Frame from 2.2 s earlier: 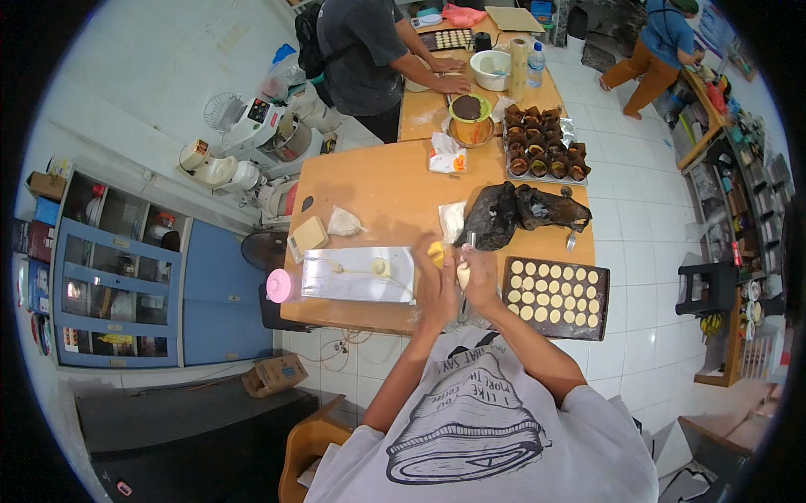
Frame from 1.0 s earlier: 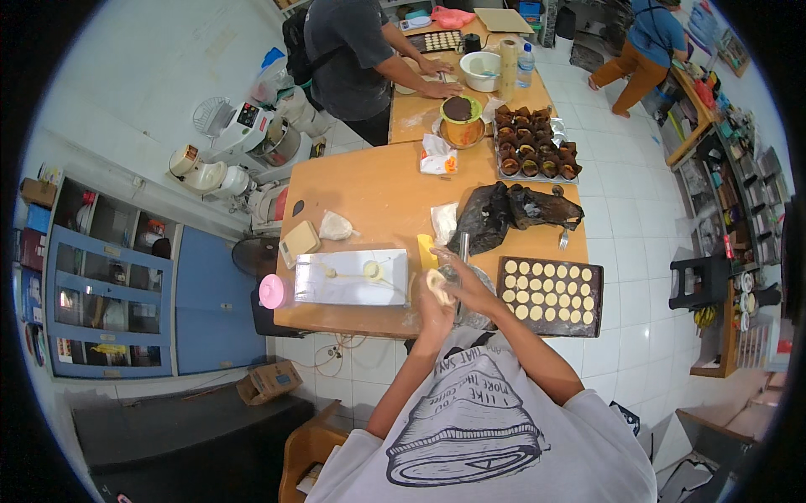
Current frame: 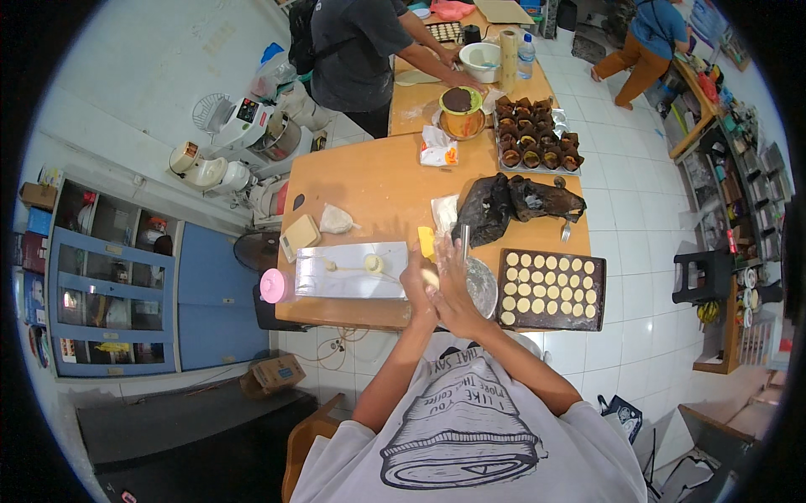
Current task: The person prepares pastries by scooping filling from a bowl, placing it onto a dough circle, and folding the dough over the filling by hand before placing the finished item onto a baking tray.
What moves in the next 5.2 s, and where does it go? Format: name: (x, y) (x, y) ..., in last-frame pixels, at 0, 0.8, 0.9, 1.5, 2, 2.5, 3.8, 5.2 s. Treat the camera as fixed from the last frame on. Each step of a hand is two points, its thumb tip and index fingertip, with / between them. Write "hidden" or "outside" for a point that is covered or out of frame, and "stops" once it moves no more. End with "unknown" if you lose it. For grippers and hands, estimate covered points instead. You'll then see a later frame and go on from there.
pale dough piece: (429, 278) (442, 287) (444, 288) (452, 295) (453, 305) (454, 317) (435, 285) (349, 271)
left hand: (423, 254)/(432, 248) (452, 261)/(460, 247) (464, 267)/(458, 247) (439, 269)/(435, 266) (473, 273)/(454, 287) (428, 244)/(421, 251) (429, 287)/(437, 277) (346, 278)/(342, 264)
right hand: (429, 285)/(441, 243) (472, 242)/(454, 256) (470, 250)/(455, 237) (462, 311)/(456, 281) (459, 304)/(461, 297) (433, 323)/(442, 334) (421, 291)/(439, 252) (358, 269)/(357, 264)

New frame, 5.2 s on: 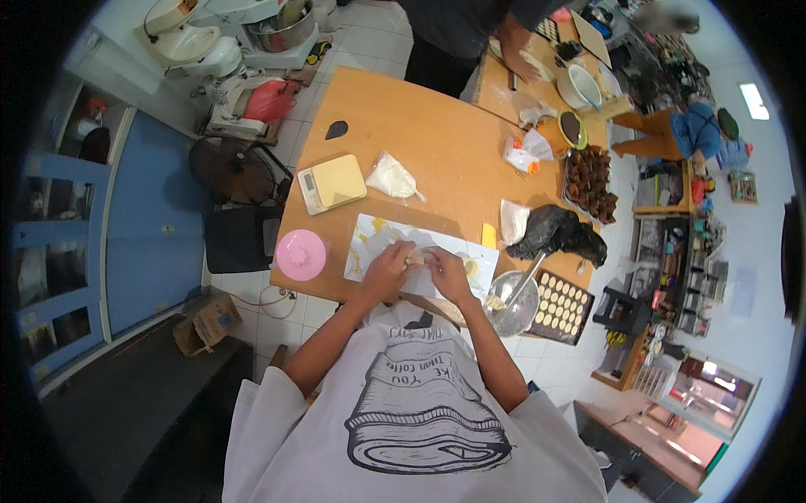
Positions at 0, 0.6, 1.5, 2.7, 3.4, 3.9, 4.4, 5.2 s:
left hand: (413, 266)/(413, 249) (410, 260)/(407, 250) (412, 261)/(406, 247) (417, 253)/(415, 234) (417, 253)/(414, 235) (416, 250)/(416, 234) (414, 255)/(416, 242) (426, 260)/(424, 241)
right hand: (429, 258)/(426, 250) (407, 189)/(401, 178) (403, 186)/(404, 185) (442, 255)/(443, 248) (444, 257)/(444, 251) (448, 257)/(453, 255) stops

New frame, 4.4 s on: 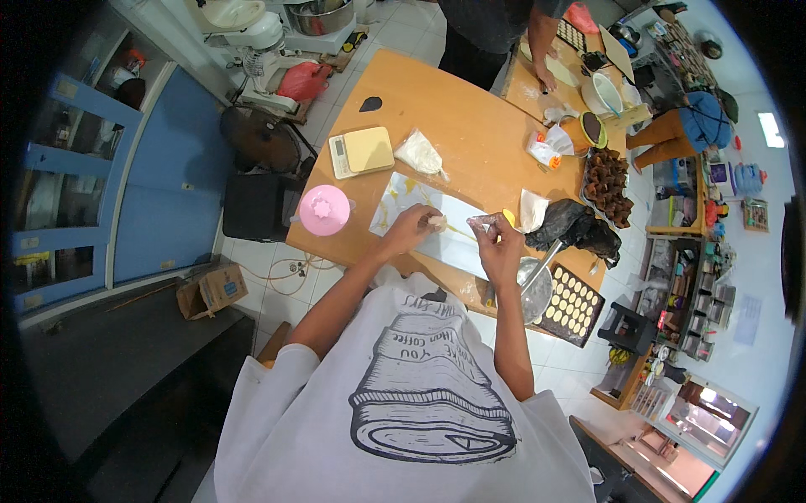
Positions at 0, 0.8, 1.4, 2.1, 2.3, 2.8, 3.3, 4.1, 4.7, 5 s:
pale dough piece: (437, 221) (445, 220) (436, 217) (451, 221) (444, 216) (443, 224) (454, 219) (440, 222) (453, 211) (439, 220)
left hand: (434, 227)/(437, 215) (447, 229)/(446, 212) (439, 222)/(435, 209) (445, 224)/(454, 217) (444, 221)/(449, 210) (440, 230)/(443, 218) (432, 232)/(430, 210) (419, 226)/(422, 214) (413, 224)/(414, 212) (413, 222)/(416, 213)
right hand: (474, 221)/(477, 221) (473, 222)/(478, 215) (476, 223)/(483, 216) (455, 225)/(457, 217) (469, 228)/(472, 219) (453, 225)/(453, 218) (450, 223)/(452, 219) (439, 236)/(443, 222) (451, 228)/(453, 215) (441, 239)/(439, 222)

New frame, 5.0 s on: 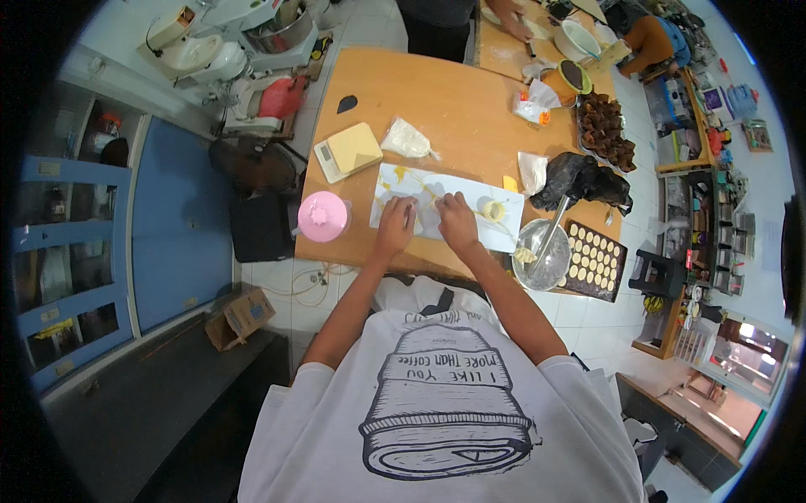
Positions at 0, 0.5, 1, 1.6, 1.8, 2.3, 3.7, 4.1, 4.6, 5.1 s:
pale dough piece: (440, 202) (437, 218) (441, 218) (453, 217) (458, 218) (468, 216) (419, 223) (442, 224) (445, 226) (446, 205)
left hand: (413, 211)/(414, 201) (434, 219)/(432, 214) (438, 225)/(436, 212) (447, 217)/(444, 211) (454, 217)/(451, 213) (467, 224)/(462, 217) (418, 215)/(416, 217) (442, 215)/(442, 217) (447, 223)/(448, 224) (443, 204)/(445, 203)
right hand: (445, 221)/(439, 205) (440, 225)/(439, 216) (445, 224)/(445, 216) (453, 220)/(452, 218) (465, 222)/(463, 214) (472, 224)/(467, 212) (411, 226)/(412, 223) (445, 227)/(439, 228) (447, 226)/(452, 231) (453, 208)/(456, 211)

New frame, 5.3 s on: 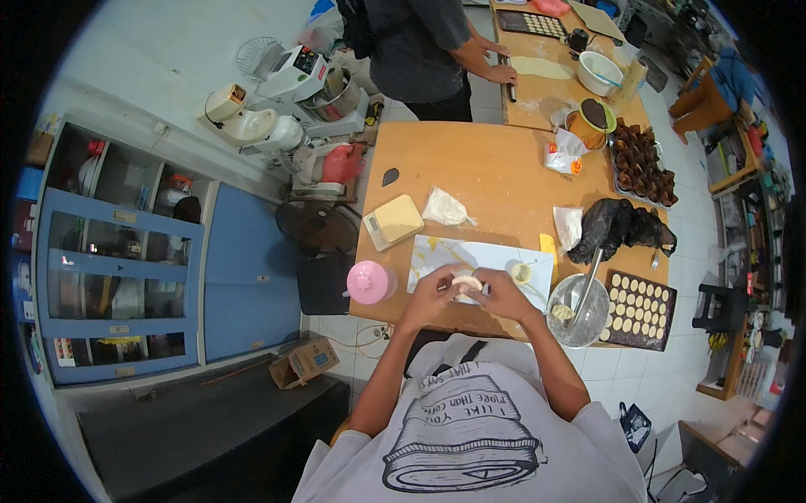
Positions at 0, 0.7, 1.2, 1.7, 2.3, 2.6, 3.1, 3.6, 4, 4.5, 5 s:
left hand: (464, 285)/(464, 272) (467, 289)/(468, 287) (482, 285)/(482, 279) (470, 278)/(473, 270) (472, 292)/(467, 276) (470, 288)/(466, 279) (467, 309)/(462, 297) (450, 291)/(455, 279) (436, 279)/(430, 268) (436, 275)/(418, 256) (471, 294)/(465, 279)
right hand: (468, 287)/(473, 283) (475, 300)/(479, 294) (487, 283)/(489, 286) (476, 274)/(477, 280) (474, 284)/(476, 284) (476, 278)/(475, 276) (472, 293)/(472, 289) (489, 288)/(478, 281) (456, 271)/(450, 255) (454, 249)/(454, 233) (489, 266)/(486, 257)

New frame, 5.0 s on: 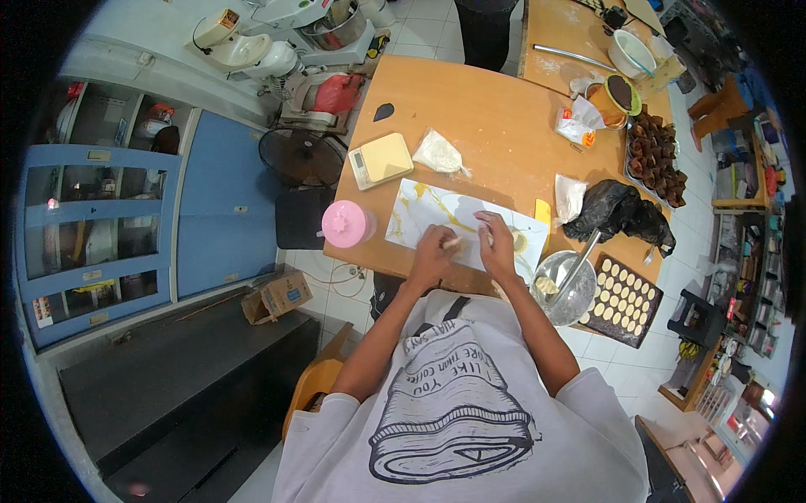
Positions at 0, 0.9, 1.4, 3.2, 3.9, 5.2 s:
pale dough piece: (451, 243) (439, 218) hidden hidden (441, 212) (436, 206)
left hand: (454, 251)/(450, 234) (422, 216)/(415, 206) (408, 238)/(396, 215) (417, 225)/(401, 202) (419, 222)/(401, 197) (418, 219)/(402, 195)
right hand: (479, 224)/(476, 214) (464, 225)/(466, 204) (404, 204)/(414, 174) (423, 211)/(429, 182) (453, 228)/(440, 215) (441, 207)/(444, 194)

